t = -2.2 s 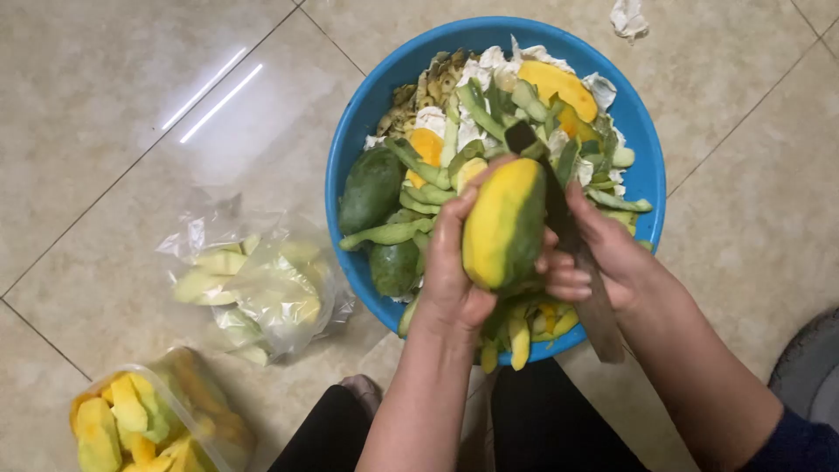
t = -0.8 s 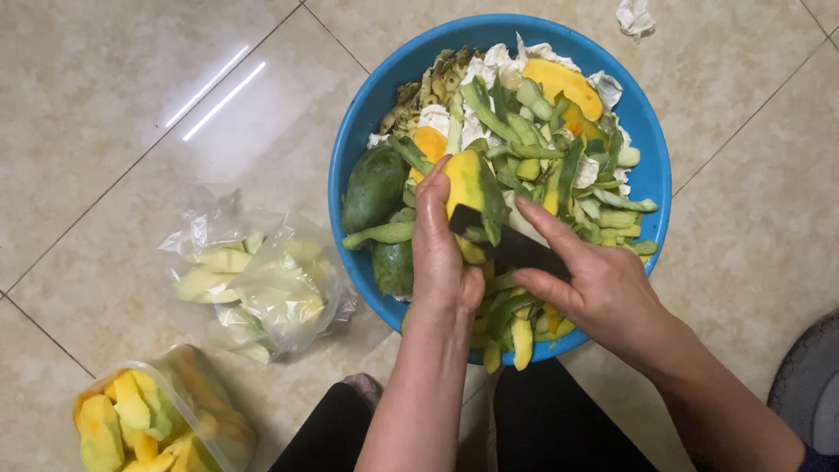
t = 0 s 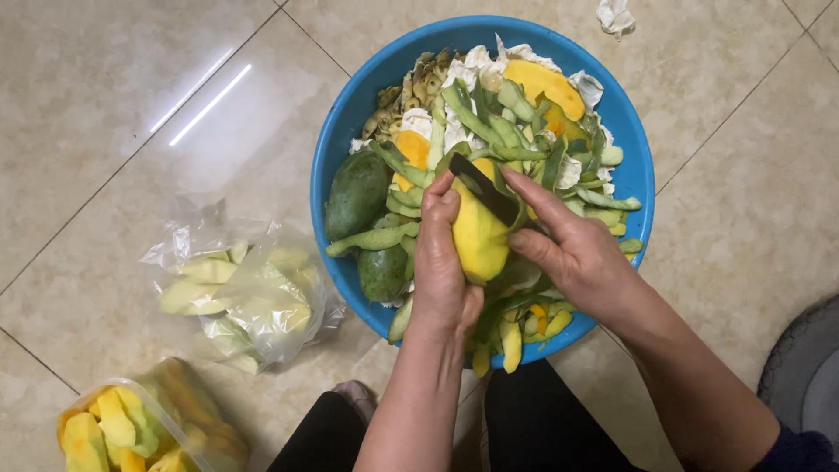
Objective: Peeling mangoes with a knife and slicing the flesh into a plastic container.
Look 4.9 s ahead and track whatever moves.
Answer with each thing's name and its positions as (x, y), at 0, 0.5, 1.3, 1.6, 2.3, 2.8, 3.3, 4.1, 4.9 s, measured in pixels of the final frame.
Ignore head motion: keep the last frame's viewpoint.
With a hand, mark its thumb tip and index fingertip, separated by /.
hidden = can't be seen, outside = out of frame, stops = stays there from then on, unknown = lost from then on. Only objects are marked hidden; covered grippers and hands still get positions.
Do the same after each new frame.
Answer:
yellow-fleshed mango: (481, 226) (516, 257) (476, 225) (494, 237) (461, 211) (470, 217) (468, 205) (493, 228) (522, 241)
dark-bladed knife: (519, 218) (558, 221) (567, 244) (592, 247) (555, 287) (547, 243) (561, 273) (543, 232) (583, 240)
left hand: (450, 201)/(460, 173) (494, 229)/(531, 192) (458, 226)/(467, 176) (476, 229)/(490, 179) (420, 187)/(437, 177) (450, 199)/(439, 169) (431, 190)/(450, 179) (461, 207)/(472, 182) (490, 214)/(518, 178)
right hand: (510, 240)/(507, 178) (560, 160)/(497, 202) (550, 261)/(561, 189) (576, 190)/(559, 153) (529, 315)/(545, 232) (528, 264)/(541, 190) (535, 295)/(545, 214) (531, 250)/(525, 187) (604, 185)/(585, 258)

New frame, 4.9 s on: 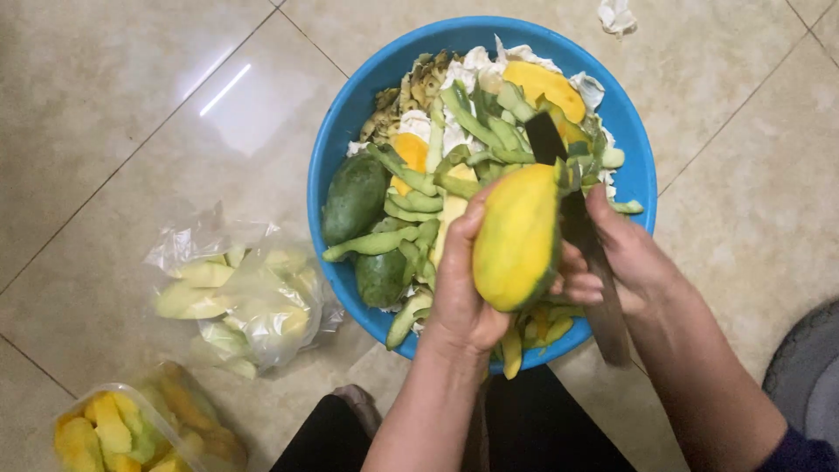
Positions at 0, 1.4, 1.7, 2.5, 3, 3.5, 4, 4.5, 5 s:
yellow-fleshed mango: (516, 237) (464, 210) (458, 208) (464, 222) (487, 238) (505, 241) (459, 200) (463, 197) (479, 219)
dark-bladed knife: (579, 236) (538, 270) (540, 269) (544, 263) (545, 225) (571, 234) (538, 299) (524, 261) (533, 252)
left hand: (483, 210)/(513, 173) (431, 193)/(440, 183) (422, 188)/(433, 167) (436, 204)/(448, 175) (460, 215)/(472, 185) (479, 216)/(506, 178) (420, 174)/(444, 160) (431, 188)/(444, 170) (459, 195)/(468, 174)
right hand: (601, 181)/(580, 255) (517, 304)/(523, 215) (519, 298)/(529, 214) (531, 290)/(521, 215) (532, 242)/(528, 171) (567, 195)/(556, 251) (523, 333)/(522, 243) (506, 285)/(510, 206) (517, 282)/(518, 194)

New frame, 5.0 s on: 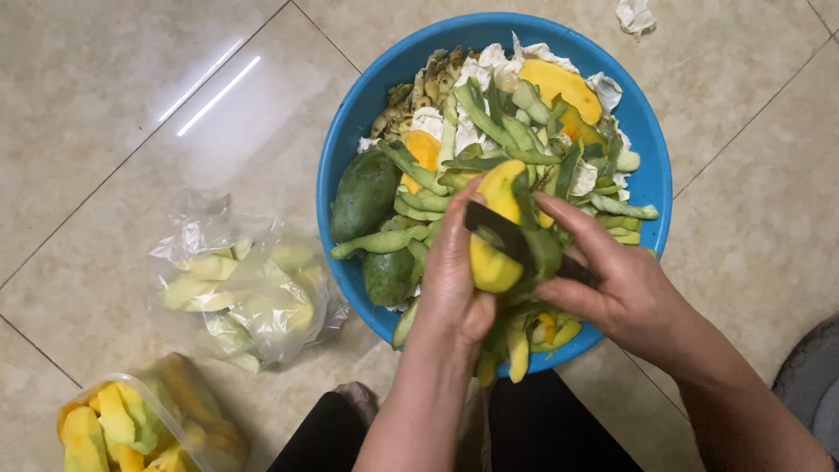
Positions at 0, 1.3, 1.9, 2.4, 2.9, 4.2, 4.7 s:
yellow-fleshed mango: (501, 226) (508, 239) (535, 250) (502, 218) (503, 223) (507, 216) (515, 211)
dark-bladed knife: (556, 261) (565, 234) (608, 218) (638, 211) (591, 270) (567, 299) (563, 275)
left hand: (483, 201)/(489, 179) (492, 216)/(499, 193) (520, 226)/(527, 199) (482, 192)/(488, 168) (482, 198)/(499, 177) (475, 182)/(498, 177) (488, 180)/(499, 180)
right hand: (539, 290)/(541, 201) (550, 267)/(550, 188) (609, 183)/(582, 154) (627, 236)/(629, 179) (574, 304)/(580, 209) (540, 320)/(543, 240) (538, 307)/(535, 234)

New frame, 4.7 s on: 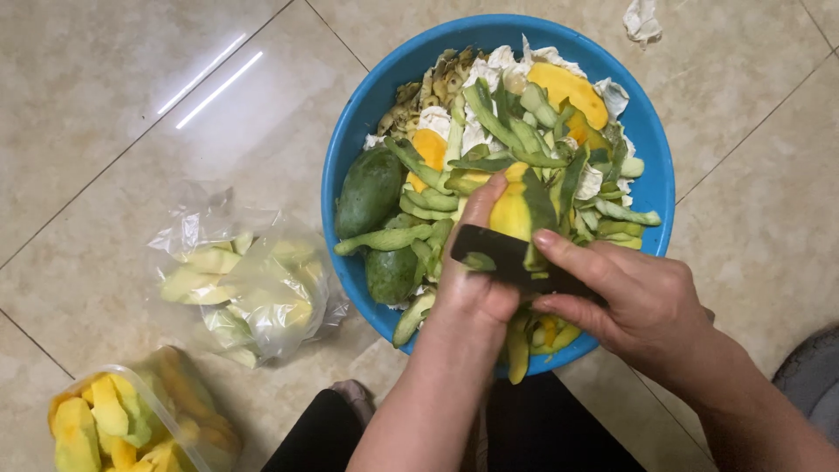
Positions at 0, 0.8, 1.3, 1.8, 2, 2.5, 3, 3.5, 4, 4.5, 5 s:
yellow-fleshed mango: (520, 212) (530, 223) (527, 234) (527, 238) (522, 237) (538, 252) (536, 278) (489, 218) (516, 240) (519, 244) (506, 215)
dark-bladed knife: (569, 277) (595, 265) (594, 261) (583, 248) (591, 255) (593, 224) (606, 239) (664, 206) (582, 251) (575, 249) (599, 289)
left hand: (495, 180)/(505, 181) (531, 201)/(529, 156) (516, 211)/(527, 164) (515, 224)/(533, 168) (512, 210)/(524, 177) (525, 225)/(541, 195) (546, 255)/(572, 228) (469, 200)/(484, 162) (497, 219)/(517, 177) (505, 225)/(519, 179) (488, 194)/(498, 148)
right hand: (542, 309)/(542, 235) (573, 293)/(568, 206) (579, 290)/(570, 214) (568, 279)/(559, 207) (579, 289)/(571, 212) (580, 258)/(578, 186) (597, 221)/(559, 196) (637, 222)/(686, 143) (562, 281)/(558, 201) (558, 279)/(551, 205) (593, 329)/(582, 241)

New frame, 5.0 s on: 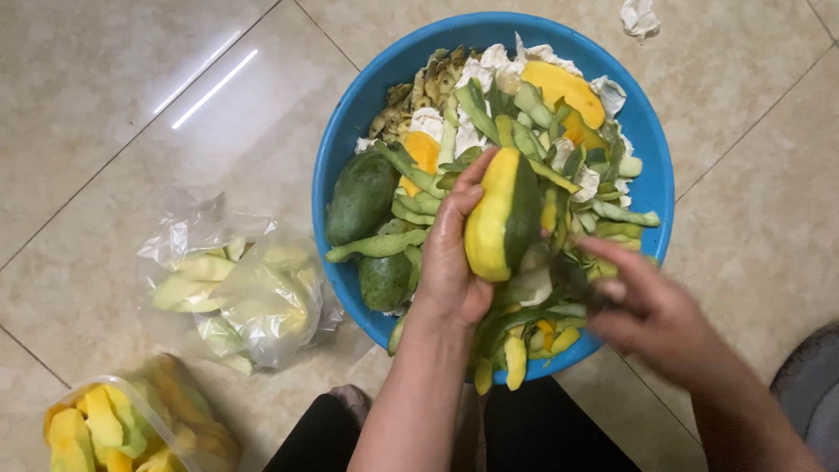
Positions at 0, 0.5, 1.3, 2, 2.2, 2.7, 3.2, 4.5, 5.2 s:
yellow-fleshed mango: (502, 215) (504, 215) (514, 232) (526, 252) (533, 281) (475, 217) (479, 217) (488, 221) (497, 237)
dark-bladed knife: (596, 288) (580, 306) (572, 258) (579, 230) (590, 240) (590, 307) (571, 293) (554, 295) (554, 269)
left hand: (482, 194)/(493, 148) (475, 185)/(495, 160) (495, 215)/(507, 178) (509, 224)/(526, 199) (523, 262)/(554, 215) (451, 189)/(465, 157) (452, 193)/(469, 157) (462, 200)/(470, 171) (474, 216)/(479, 183)
right hand: (591, 328)/(579, 240) (561, 337)/(570, 252) (553, 283)/(553, 207) (572, 239)/(560, 184) (596, 203)/(548, 196) (571, 304)/(559, 233) (547, 320)/(555, 226) (528, 323)/(540, 239) (537, 296)/(539, 215)

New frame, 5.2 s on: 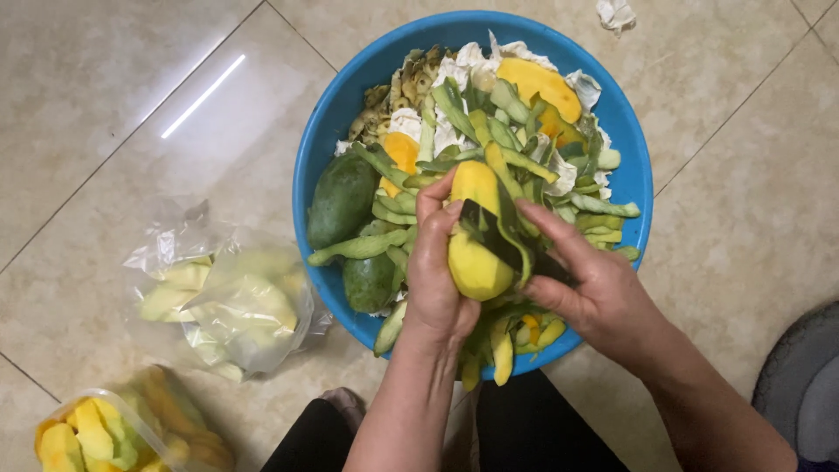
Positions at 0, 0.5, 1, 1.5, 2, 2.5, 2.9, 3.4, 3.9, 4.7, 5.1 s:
yellow-fleshed mango: (482, 232) (479, 238) (516, 275) (464, 221) (474, 225) (469, 227) (477, 238) (497, 257) (413, 146) (304, 195) (283, 231)
dark-bladed knife: (541, 262) (547, 255) (577, 259) (560, 312) (551, 289) (530, 277) (533, 260) (557, 248) (596, 208) (371, 269) (312, 273)
left hand: (458, 212)/(463, 177) (456, 215)/(473, 193) (500, 240)/(537, 215) (421, 190)/(460, 168) (444, 202)/(464, 169) (439, 209)/(454, 166) (450, 215)/(468, 180) (480, 227)/(500, 208) (402, 104)/(431, 56) (264, 168)/(282, 143) (243, 211)/(267, 196)
right hand: (524, 290)/(525, 208) (539, 285)/(534, 217) (592, 210)/(577, 287) (535, 350)/(540, 248) (526, 318)/(533, 231) (508, 309)/(517, 224) (515, 291)/(521, 211) (547, 238)/(528, 187) (590, 221)/(575, 186) (383, 305)/(335, 200) (312, 314)/(275, 219)

